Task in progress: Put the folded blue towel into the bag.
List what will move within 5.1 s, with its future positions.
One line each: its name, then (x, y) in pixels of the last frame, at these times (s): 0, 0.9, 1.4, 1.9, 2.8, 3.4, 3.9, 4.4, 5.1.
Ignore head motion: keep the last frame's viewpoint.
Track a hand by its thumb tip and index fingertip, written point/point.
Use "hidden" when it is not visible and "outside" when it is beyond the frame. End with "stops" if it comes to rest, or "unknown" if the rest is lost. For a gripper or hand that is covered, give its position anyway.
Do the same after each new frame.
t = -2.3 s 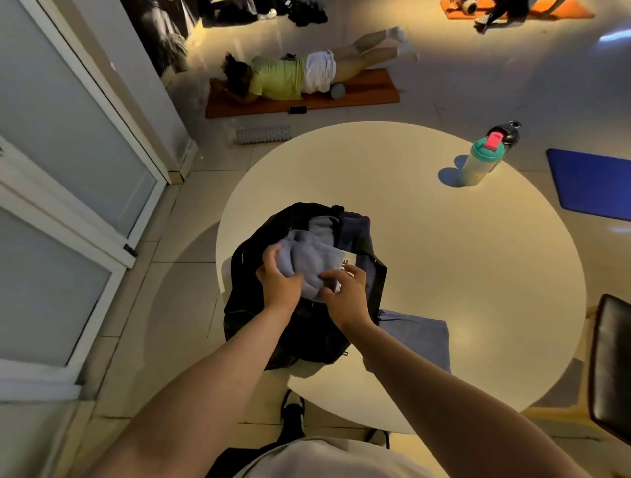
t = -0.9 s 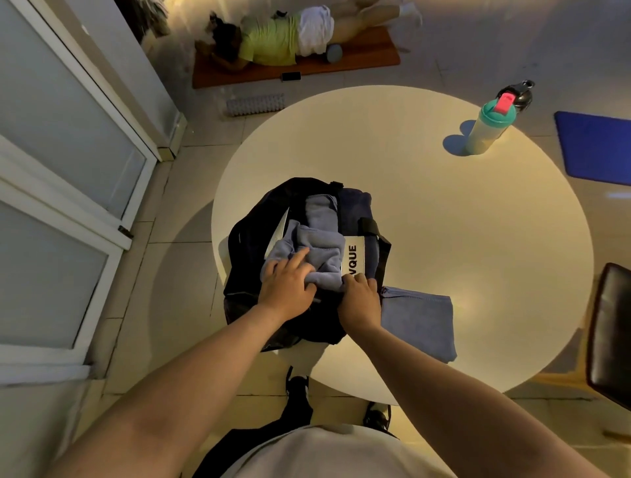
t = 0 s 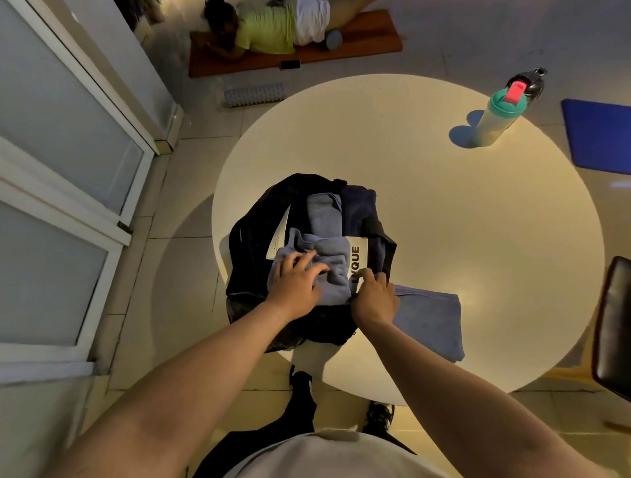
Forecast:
crumpled blue towel: (317, 264) (332, 273) (308, 256) (313, 259) (320, 255) (317, 254) (326, 255) (326, 267) (326, 267)
left hand: (320, 281)/(326, 269) (336, 285)/(341, 258) (345, 280)/(337, 251) (342, 300)/(341, 295) (310, 294)/(312, 275) (295, 287)/(291, 284) (312, 281)/(311, 276) (373, 289)/(379, 284) (425, 336)/(412, 306)
right hand: (360, 293)/(360, 275) (375, 272)/(368, 269) (375, 276)/(364, 274) (360, 294)/(362, 278) (317, 285)/(308, 271) (306, 283)/(300, 270) (329, 276)/(324, 281) (409, 283)/(399, 279) (446, 349)/(441, 331)

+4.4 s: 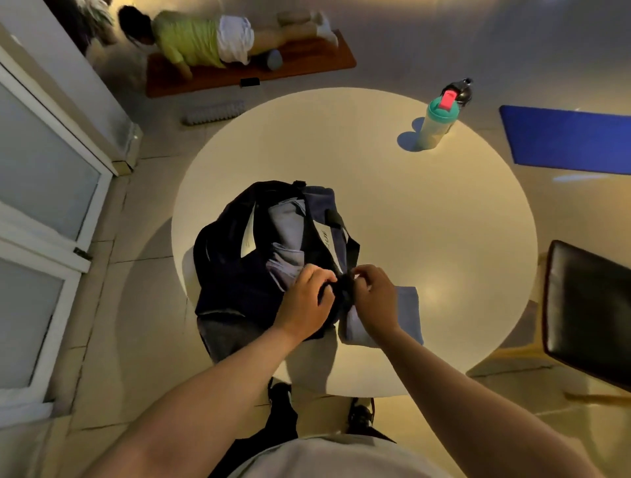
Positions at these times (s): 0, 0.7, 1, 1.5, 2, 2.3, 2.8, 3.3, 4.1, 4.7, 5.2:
folded blue towel: (399, 315) (384, 314) (388, 307) (320, 238) (272, 226) (277, 232) (271, 242) (274, 234) (281, 229) (299, 223) (310, 227)
left hand: (328, 285)/(333, 280) (384, 327)/(372, 301) (381, 311)/(380, 298) (319, 234)/(296, 223) (268, 228)/(248, 214) (291, 253)/(264, 229) (282, 263)/(268, 236) (271, 245)/(267, 236) (283, 244)/(279, 228) (292, 245)/(302, 227) (320, 257)/(330, 257)
right hand: (361, 276)/(352, 274) (404, 336)/(399, 321) (410, 304)/(395, 290) (347, 235)/(335, 227) (299, 237)/(302, 221) (295, 264)/(292, 249) (297, 267)/(302, 235) (294, 260)/(281, 245) (308, 263)/(307, 252) (345, 251)/(327, 232) (347, 250)/(344, 224)

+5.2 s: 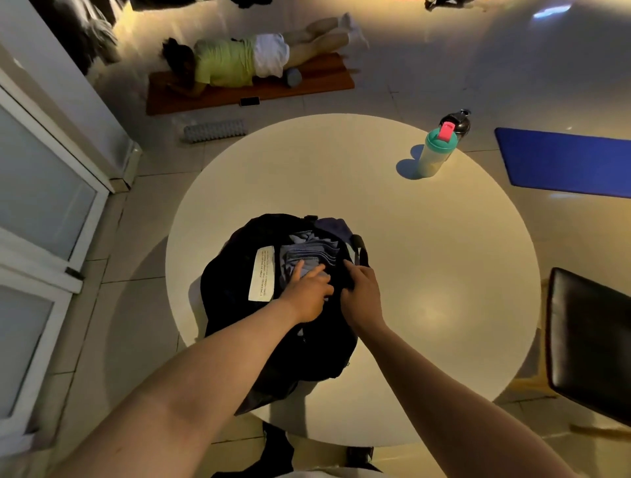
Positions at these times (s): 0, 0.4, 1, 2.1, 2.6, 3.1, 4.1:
navy duffel bag: (281, 301) (285, 300) (285, 297) (307, 310) (364, 289) (368, 284) (366, 291)
folded blue towel: (309, 256) (304, 255) (311, 252) (336, 239) stops
left hand: (320, 296)/(329, 295) (333, 291)/(329, 293) (327, 273)/(332, 255) (343, 315)/(331, 290) (425, 269)/(406, 242) (410, 289)/(395, 263) (411, 280)/(397, 282)
right hand: (348, 291)/(345, 262) (349, 294)/(338, 272) (352, 288)/(343, 263) (382, 289)/(370, 264) (431, 239)/(413, 229) (436, 255)/(426, 241) (431, 254)/(414, 238)

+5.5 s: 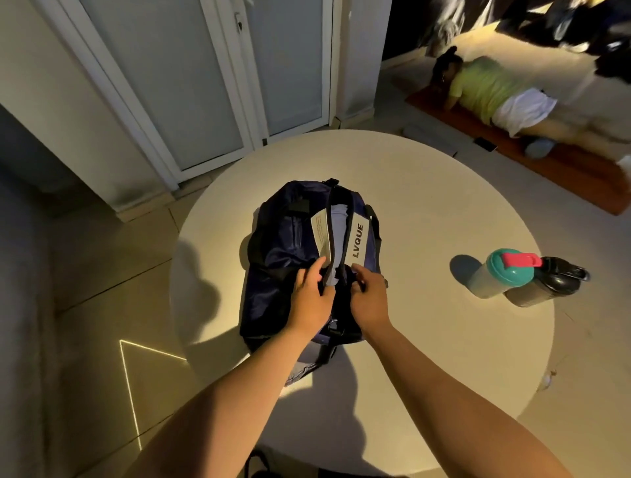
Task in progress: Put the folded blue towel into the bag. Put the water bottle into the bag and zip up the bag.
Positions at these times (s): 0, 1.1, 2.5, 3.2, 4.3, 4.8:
navy duffel bag: (311, 271) (305, 269) (305, 269) (317, 257) (311, 249) (310, 250)
shaker bottle with teal lid: (501, 273) (509, 266) (369, 367) (280, 361) (305, 337) (308, 338)
left hand: (330, 285)/(324, 258) (513, 279)/(503, 245) (392, 395)/(350, 360) (306, 373)/(256, 361) (326, 353)/(289, 337) (322, 355)/(284, 326)
right hand: (356, 290)/(341, 271) (522, 286)/(531, 259) (397, 359)/(383, 361) (316, 359)/(326, 325) (321, 308)/(307, 308) (313, 321)/(307, 308)

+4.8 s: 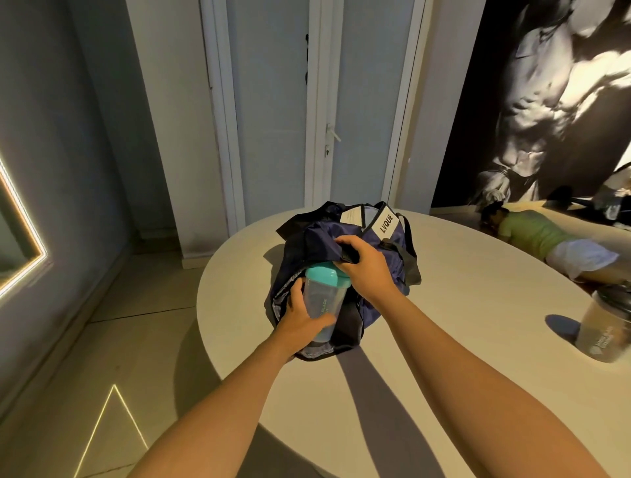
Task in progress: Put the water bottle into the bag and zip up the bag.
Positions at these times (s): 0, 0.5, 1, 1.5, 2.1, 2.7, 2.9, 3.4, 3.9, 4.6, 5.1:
navy duffel bag: (343, 271) (344, 271) (344, 273) (342, 273) (341, 273) (336, 272) (331, 268) (306, 269) (306, 269) (306, 269) (332, 262)
shaker bottle with teal lid: (323, 298) (325, 295) (324, 285) (313, 283) (311, 278) (305, 289) (304, 282) stops
black shaker bottle: (606, 323) (606, 323) (606, 323) (606, 323) (606, 323) (606, 323) (606, 323) (606, 323) (602, 317) (456, 308) (301, 297)
left hand: (334, 313)/(303, 276) (336, 324)/(303, 283) (333, 310)/(298, 278) (318, 300)/(288, 277) (306, 303)/(305, 289) (315, 320)/(311, 294) (352, 324)/(359, 309) (535, 365)/(540, 342) (599, 341)/(576, 303) (491, 338)/(451, 287) (332, 327)/(287, 284)
right hand: (334, 263)/(333, 240) (339, 255)/(337, 248) (335, 236)/(336, 238) (332, 242)/(332, 253) (330, 247)/(329, 256) (342, 283)/(343, 268) (382, 302)/(378, 293) (585, 371)/(593, 357) (598, 344)/outside (486, 337)/(483, 321) (370, 318)/(369, 310)

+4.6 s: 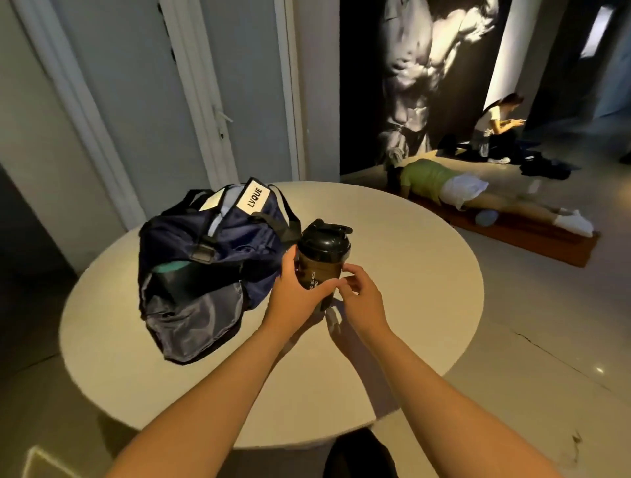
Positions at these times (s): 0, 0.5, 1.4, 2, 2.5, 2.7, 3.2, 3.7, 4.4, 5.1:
navy duffel bag: (212, 261) (238, 248) (241, 260) (235, 256) (236, 258) (235, 256) (237, 259) (241, 258) (247, 257) (246, 257)
black shaker bottle: (320, 261) (155, 292) (202, 270) (210, 254) (216, 270) (214, 272) (209, 269) (209, 270) (212, 275) (214, 267)
left hand: (338, 279)/(304, 243) (192, 311)/(128, 282) (212, 277)/(174, 254) (220, 254)/(190, 248) (220, 275)/(206, 261) (227, 290)/(207, 261) (226, 301)/(201, 267) (232, 304)/(211, 266) (234, 295)/(209, 261) (213, 262)/(201, 255)
right hand: (344, 279)/(340, 266) (236, 292)/(237, 284) (230, 252)/(244, 225) (223, 225)/(207, 226) (216, 239)/(216, 238) (217, 244)/(221, 236) (216, 235)/(212, 234) (221, 244)/(215, 235) (215, 256)/(214, 260) (224, 251)/(214, 244)

